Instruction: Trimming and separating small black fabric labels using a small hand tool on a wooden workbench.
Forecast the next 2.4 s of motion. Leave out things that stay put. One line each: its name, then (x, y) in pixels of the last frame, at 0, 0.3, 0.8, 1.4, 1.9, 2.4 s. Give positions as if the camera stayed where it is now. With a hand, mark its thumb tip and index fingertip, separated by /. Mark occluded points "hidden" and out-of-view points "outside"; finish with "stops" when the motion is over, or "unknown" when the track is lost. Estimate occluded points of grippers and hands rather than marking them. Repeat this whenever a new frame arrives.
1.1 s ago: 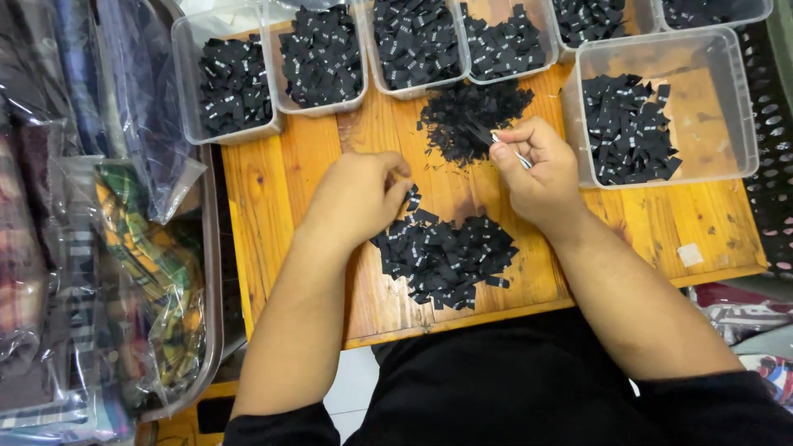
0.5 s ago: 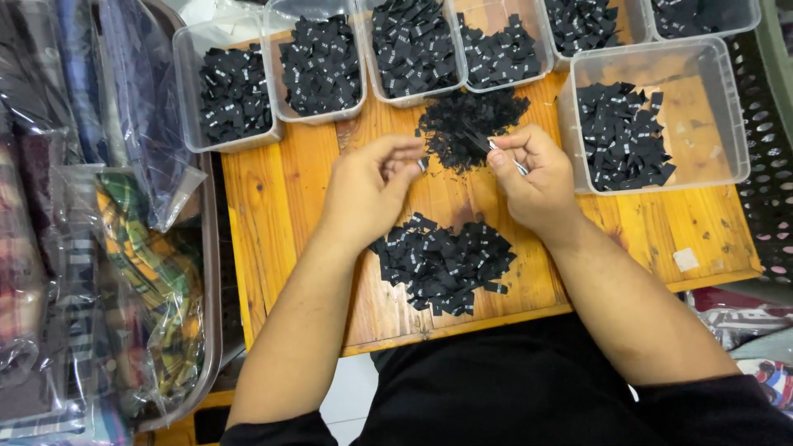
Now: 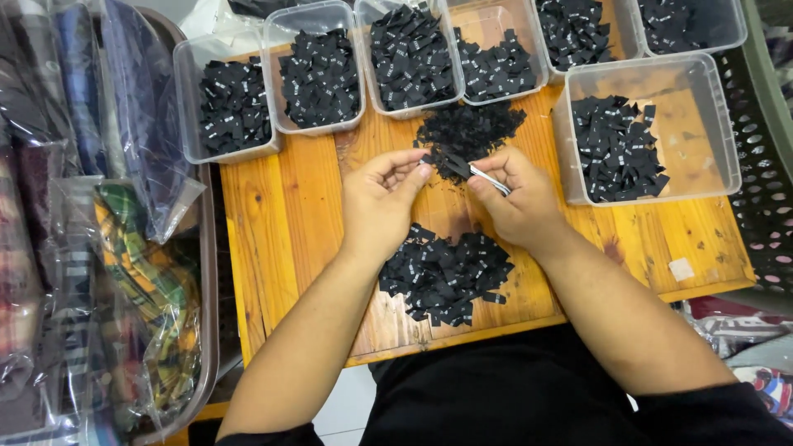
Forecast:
small black fabric label: (429, 160) (435, 168) (439, 173) stops
left hand: (428, 168)/(424, 149) (433, 169)/(433, 161) (439, 176)/(439, 167) (441, 176)/(440, 166) (439, 177)/(438, 169) (437, 181)/(435, 173)
right hand: (472, 178)/(475, 166) (467, 185)/(468, 174) (466, 185)/(468, 177) (467, 185)/(469, 179) (468, 186)/(470, 181) (470, 192)/(472, 188)

